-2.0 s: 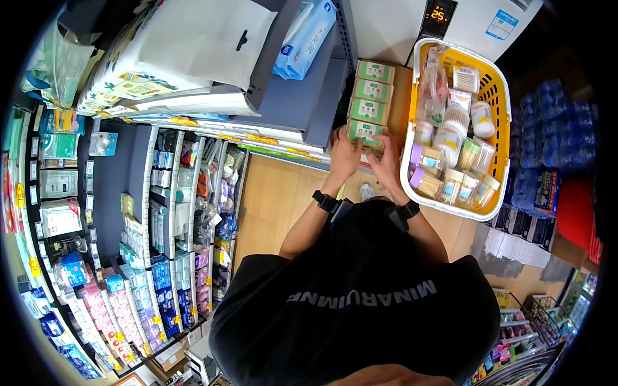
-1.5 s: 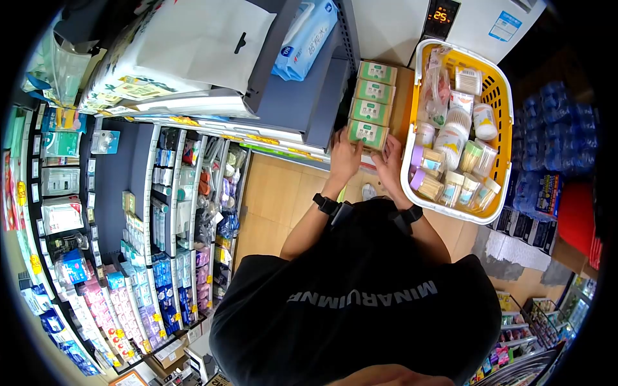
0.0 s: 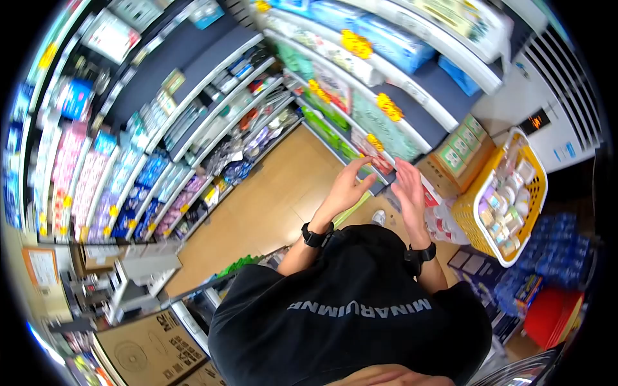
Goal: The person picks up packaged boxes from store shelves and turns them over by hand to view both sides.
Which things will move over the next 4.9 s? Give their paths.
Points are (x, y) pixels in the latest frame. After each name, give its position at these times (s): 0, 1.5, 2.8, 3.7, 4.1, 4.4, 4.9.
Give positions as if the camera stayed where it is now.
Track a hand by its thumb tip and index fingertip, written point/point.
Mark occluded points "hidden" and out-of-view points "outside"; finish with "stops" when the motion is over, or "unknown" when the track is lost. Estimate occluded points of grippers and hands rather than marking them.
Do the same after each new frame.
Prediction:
left hand: (375, 177)/(372, 159) (183, 175)/(183, 167) (169, 106)/(169, 103) (149, 104)/(152, 102) stops
right hand: (393, 185)/(402, 161) (210, 137)/(205, 127) (184, 89)/(182, 89) (181, 89)/(176, 81) (184, 90)/(180, 84) (186, 89)/(181, 85) (186, 87)/(181, 79)

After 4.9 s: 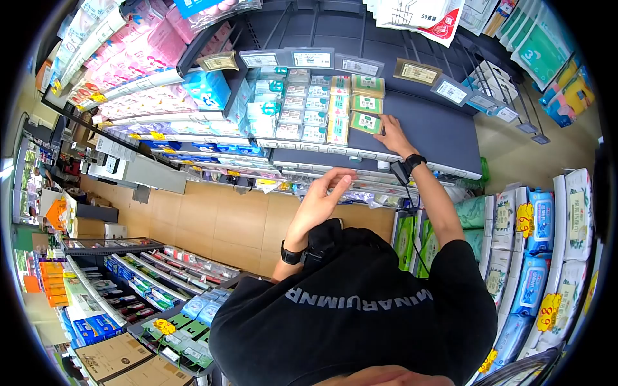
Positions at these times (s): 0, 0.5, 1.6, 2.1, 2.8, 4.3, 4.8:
green and white toothpick pack: (366, 123) (374, 131) (405, 267) (392, 328) (388, 345) (395, 339) (391, 336)
left hand: (349, 178)/(354, 175) (353, 181)/(357, 177) (384, 273)/(394, 248) (374, 330)/(380, 316) (385, 349)/(396, 335) (377, 328)/(376, 323) (376, 323)/(372, 327)
right hand: (376, 136)/(380, 116) (384, 144)/(388, 127) (417, 278)/(428, 258) (399, 332)/(409, 319) (385, 351)/(391, 335) (409, 340)/(409, 332) (403, 340)/(403, 330)

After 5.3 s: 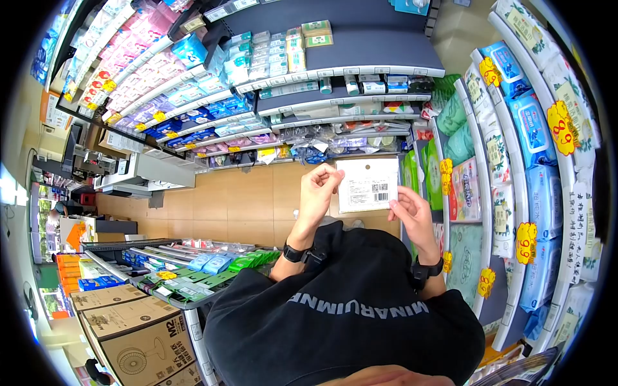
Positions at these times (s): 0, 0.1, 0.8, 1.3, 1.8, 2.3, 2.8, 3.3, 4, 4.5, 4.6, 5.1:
green and white toothpick pack: (368, 187) (368, 187) (368, 187) (377, 190) (372, 228) (370, 187) (375, 184) (377, 184) (376, 183) (379, 186) (379, 186) (383, 198)
left hand: (342, 172)/(340, 181) (342, 172)/(340, 181) (341, 173)/(341, 183) (341, 174)/(353, 180) (373, 205)/(375, 201) (348, 179)/(349, 178) (348, 183)/(349, 181) (350, 183)/(349, 182) (350, 183)/(349, 184) (349, 186)/(350, 185) (346, 184)/(349, 183) (357, 192)/(355, 188)
right hand: (392, 203)/(388, 191) (392, 203)/(388, 190) (391, 203)/(388, 190) (403, 194)/(403, 184) (387, 206)/(384, 200) (401, 194)/(395, 184) (402, 192)/(402, 182) (405, 190)/(404, 179) (405, 191)/(405, 182) (406, 193)/(406, 185) (407, 193)/(406, 185) (413, 198)/(413, 186)

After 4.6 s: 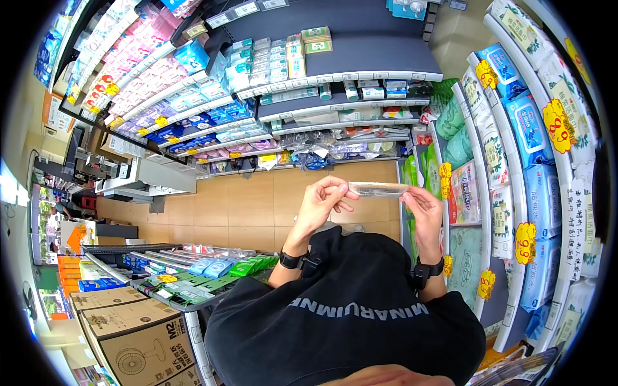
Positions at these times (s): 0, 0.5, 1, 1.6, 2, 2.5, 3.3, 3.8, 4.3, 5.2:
green and white toothpick pack: (378, 189) (381, 200) (390, 213) (384, 245) (372, 292) (377, 339) (422, 376) (454, 381) (488, 358) (510, 319)
left hand: (345, 187)/(348, 187) (356, 195)/(354, 191) (364, 206)/(364, 198) (357, 240)/(359, 234) (348, 293)/(351, 280) (358, 333)/(362, 323) (409, 372)/(419, 365) (447, 380)/(458, 371) (483, 360)/(492, 349) (508, 321)/(509, 314)
right hand: (405, 196)/(405, 187) (412, 200)/(411, 189) (421, 214)/(428, 199) (414, 250)/(424, 234) (400, 300)/(413, 287) (396, 351)/(411, 343) outside outside outside outside

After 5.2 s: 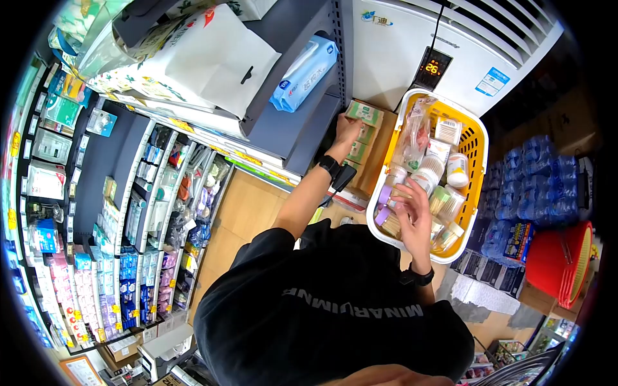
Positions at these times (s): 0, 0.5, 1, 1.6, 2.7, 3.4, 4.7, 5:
left hand: (359, 118)/(354, 115) (363, 133)/(356, 117) (364, 135)/(366, 119) (368, 133)/(366, 115) (230, 246)/(225, 223) (168, 312)/(160, 302) (127, 242)/(125, 236) (127, 244)/(124, 240)
right hand: (398, 204)/(408, 180) (397, 207)/(408, 182) (396, 210)/(405, 186) (390, 212)/(402, 187) (273, 247)/(267, 223) (176, 301)/(167, 290) (133, 220)/(128, 214) (127, 219)/(124, 215)

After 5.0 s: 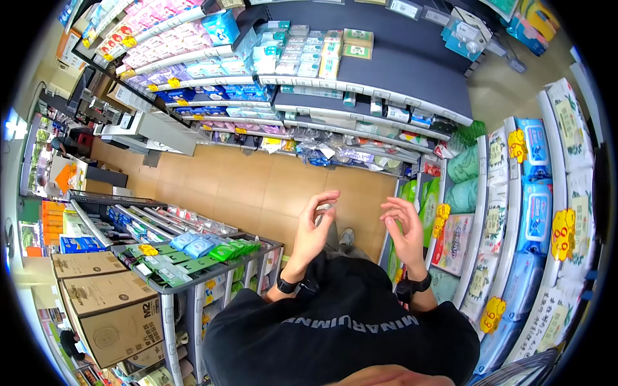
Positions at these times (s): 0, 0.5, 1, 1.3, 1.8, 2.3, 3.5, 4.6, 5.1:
green and white toothpick pack: (357, 51) (357, 51) (357, 51) (357, 51) (357, 56) (360, 73) (352, 67) (354, 79) (356, 86)
left hand: (334, 209)/(337, 195) (324, 129)/(328, 115) (310, 85)/(315, 77) (304, 84)/(309, 76) (310, 80)/(315, 75) (320, 79)/(328, 75) (316, 85)/(319, 80) (334, 95)/(333, 66) (329, 84)/(332, 67)
right hand: (388, 219)/(390, 199) (365, 125)/(368, 108) (347, 69)/(354, 55) (349, 66)/(355, 52) (352, 69)/(358, 57) (357, 83)/(361, 77) (350, 73)/(344, 54) (357, 86)/(378, 58) (373, 89)/(381, 76)

